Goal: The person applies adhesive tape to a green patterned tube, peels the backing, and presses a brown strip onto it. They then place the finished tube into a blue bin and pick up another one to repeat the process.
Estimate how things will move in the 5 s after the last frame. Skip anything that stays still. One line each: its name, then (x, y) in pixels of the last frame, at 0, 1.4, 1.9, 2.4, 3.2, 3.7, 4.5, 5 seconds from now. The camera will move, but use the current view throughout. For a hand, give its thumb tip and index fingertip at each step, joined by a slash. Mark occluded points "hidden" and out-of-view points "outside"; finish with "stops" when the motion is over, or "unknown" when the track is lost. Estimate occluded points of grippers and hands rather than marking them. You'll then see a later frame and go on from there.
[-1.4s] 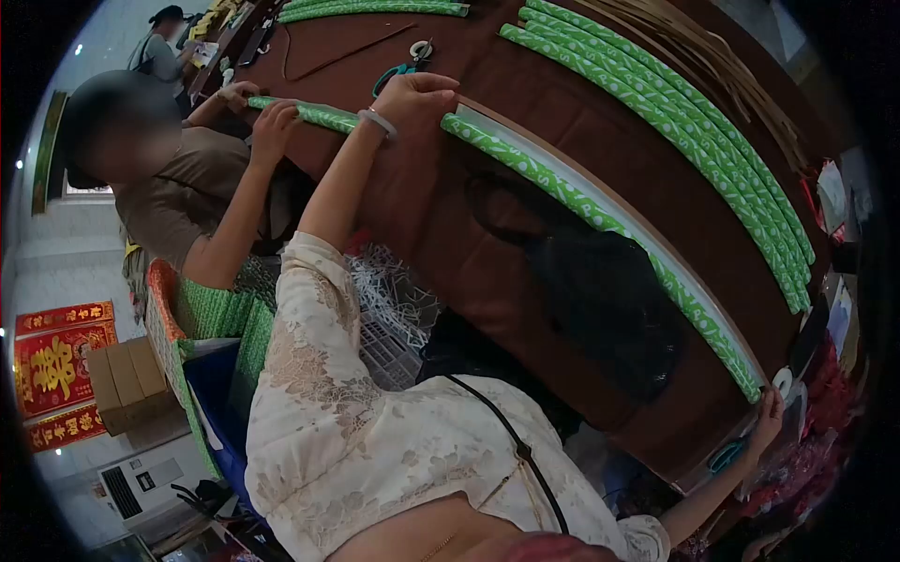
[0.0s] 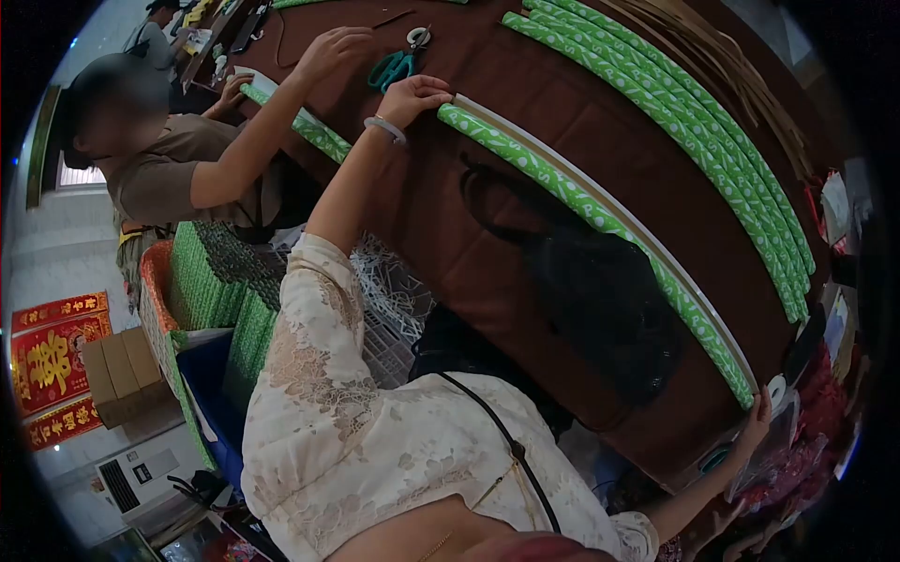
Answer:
green patterned paper tube: (619, 230) (650, 268) (650, 268) (644, 264) (618, 236) (632, 250) (649, 269) (652, 275)
long brown strip: (626, 221) (658, 259) (658, 259) (653, 254) (626, 223) (640, 239) (658, 259) (662, 265)

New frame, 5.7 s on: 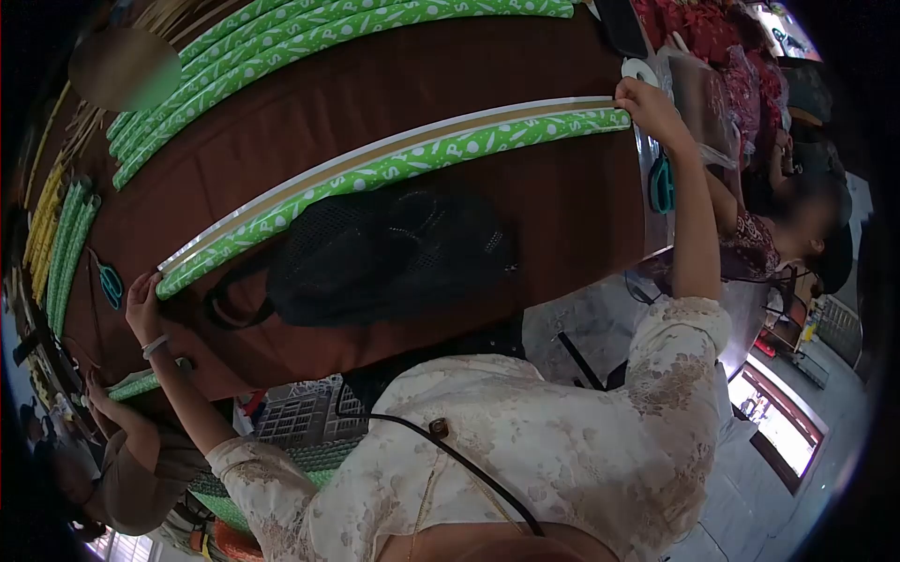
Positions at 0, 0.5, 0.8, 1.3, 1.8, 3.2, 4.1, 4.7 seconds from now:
green patterned paper tube: (373, 174) (337, 182) (321, 185) (353, 179) (366, 176) (442, 139) (392, 165) (348, 177)
long brown strip: (368, 159) (333, 167) (316, 171) (347, 165) (362, 161) (439, 131) (389, 151) (345, 164)
left hand: (152, 279)/(147, 274) (154, 276)/(146, 273) (157, 277)/(149, 276) (159, 272)/(150, 265) (161, 273)/(152, 267) (250, 213)/(226, 195) (249, 214)/(224, 195) (247, 209)/(219, 188)
right hand: (620, 100)/(623, 98) (626, 96)/(623, 97) (629, 96)/(624, 96) (629, 102)/(629, 92) (640, 104)/(638, 100) (306, 182)/(303, 176) (598, 100)/(590, 97) (597, 106)/(586, 92)

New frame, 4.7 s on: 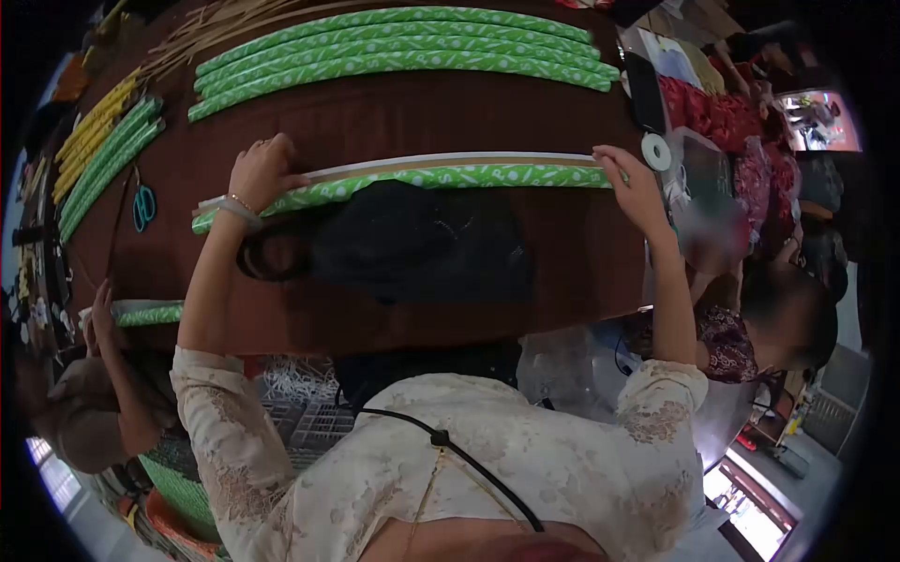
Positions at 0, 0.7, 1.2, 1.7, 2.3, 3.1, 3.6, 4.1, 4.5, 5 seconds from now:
green patterned paper tube: (401, 177) (381, 181) (365, 182) (376, 103) (395, 154) (418, 152) (388, 155) (390, 146) (386, 174) (406, 202)
long brown strip: (401, 166) (380, 170) (363, 170) (375, 87) (394, 140) hidden hidden hidden hidden hidden
left hand: (303, 183)/(286, 157) (220, 201)/(205, 174) (289, 216)/(284, 191) (247, 138)/(240, 114) (270, 183)/(266, 162) (262, 181)/(268, 156) (271, 186)/(268, 154) (277, 179)/(284, 148) (241, 226)/(232, 208) (260, 277)/(232, 286)
right hand: (607, 160)/(600, 150) (584, 173)/(583, 162) (567, 186)/(567, 161) (608, 129)/(613, 107) (569, 168)/(568, 143) (571, 170)/(575, 147) (575, 169)/(572, 143) (534, 148)/(532, 119) (553, 164)/(548, 159) (554, 194)/(544, 161)

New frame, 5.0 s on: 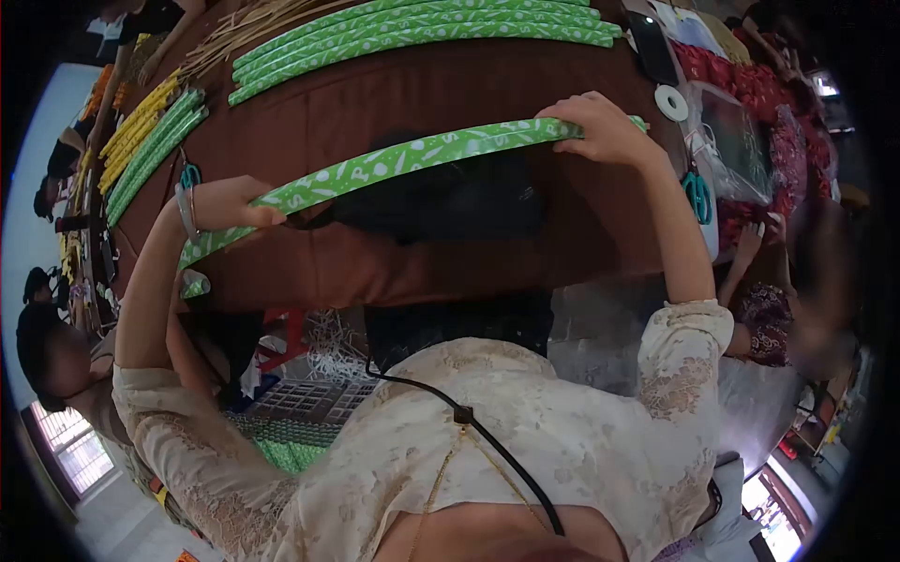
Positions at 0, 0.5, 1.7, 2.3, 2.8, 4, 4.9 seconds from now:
green patterned paper tube: (408, 156) (466, 168) (398, 170) (360, 187) (347, 199) (328, 203) (290, 223)
left hand: (280, 222)/(257, 233) (287, 244)/(263, 253) (266, 226)/(234, 246) (263, 236)/(245, 251) (273, 242)/(259, 255) unknown
right hand: (560, 149)/(546, 118) (519, 167)/(548, 115) (531, 167)/(529, 99) (479, 177)/(438, 153) (461, 167)/(413, 193) (376, 191)/(324, 218) (352, 211)/(308, 249)

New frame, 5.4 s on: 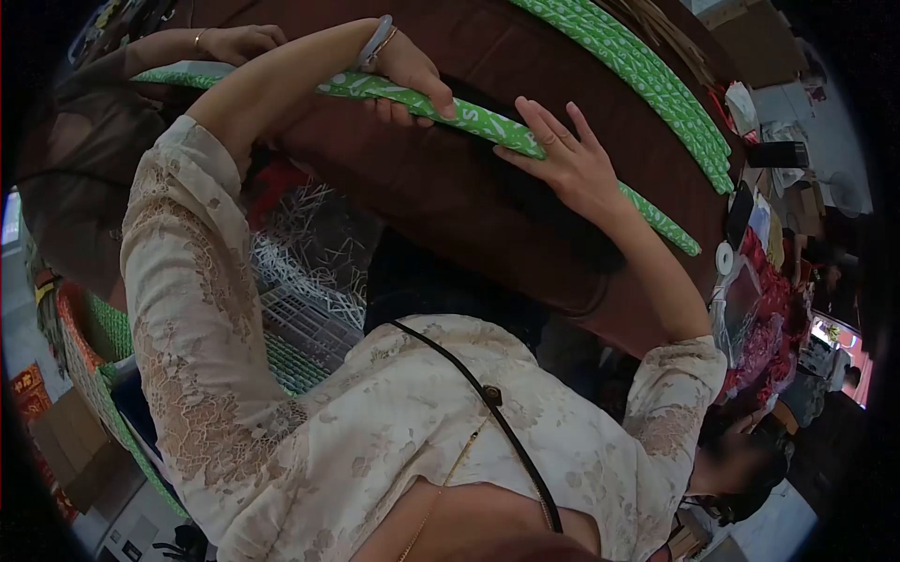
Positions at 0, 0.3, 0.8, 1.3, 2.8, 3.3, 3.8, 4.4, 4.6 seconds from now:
green patterned paper tube: (485, 124) (504, 129) (503, 124) (495, 126) (522, 138) (527, 142) (539, 149) (568, 164) (583, 169)
left hand: (452, 124)/(414, 123) (451, 121)/(411, 119) (456, 116)/(412, 113) (455, 124)/(416, 123) (472, 125)/(428, 125) (473, 128)/(435, 130) (467, 125)/(428, 128) stops
right hand: (545, 155)/(508, 137) (582, 140)/(565, 129) (521, 136)/(527, 127) (531, 149)/(525, 133) (587, 180)/(582, 159) (648, 225)/(645, 201) (663, 253)/(688, 214) (692, 270)/(716, 271) (675, 246)/(709, 234)

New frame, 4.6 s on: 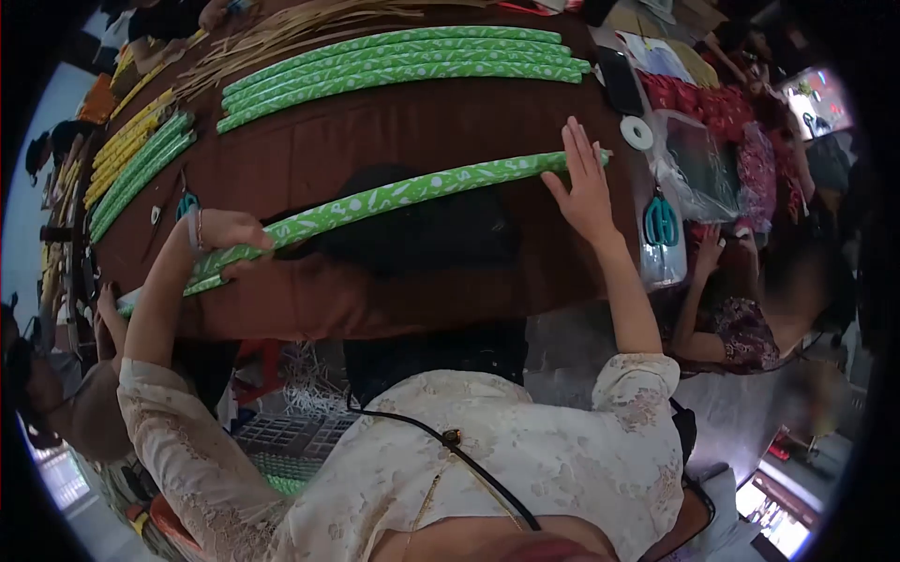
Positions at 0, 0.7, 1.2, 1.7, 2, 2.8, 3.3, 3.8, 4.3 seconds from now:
green patterned paper tube: (373, 201) (314, 175) (281, 241) (278, 276) (250, 287) (229, 294) (219, 299) (197, 313) (187, 323)
long brown strip: hidden hidden (175, 233) (182, 277) (184, 288) (167, 297) (166, 299) (157, 313) hidden
left hand: (274, 245)/(250, 265) (201, 199)/(181, 177) (191, 278)/(204, 221) (217, 302)/(224, 261) (226, 307)/(230, 271) (263, 294)/(244, 264) (282, 293)/(259, 268) (283, 303)/(264, 280) (301, 302)/(288, 280)
right hand: (550, 170)/(572, 128) (427, 187)/(367, 152) (391, 254)/(356, 214) (306, 282)/(248, 243) (279, 293)/(226, 275) (231, 314)/(191, 297) (214, 316)/(163, 302) (188, 340)/(145, 317) (175, 350)/(131, 332)

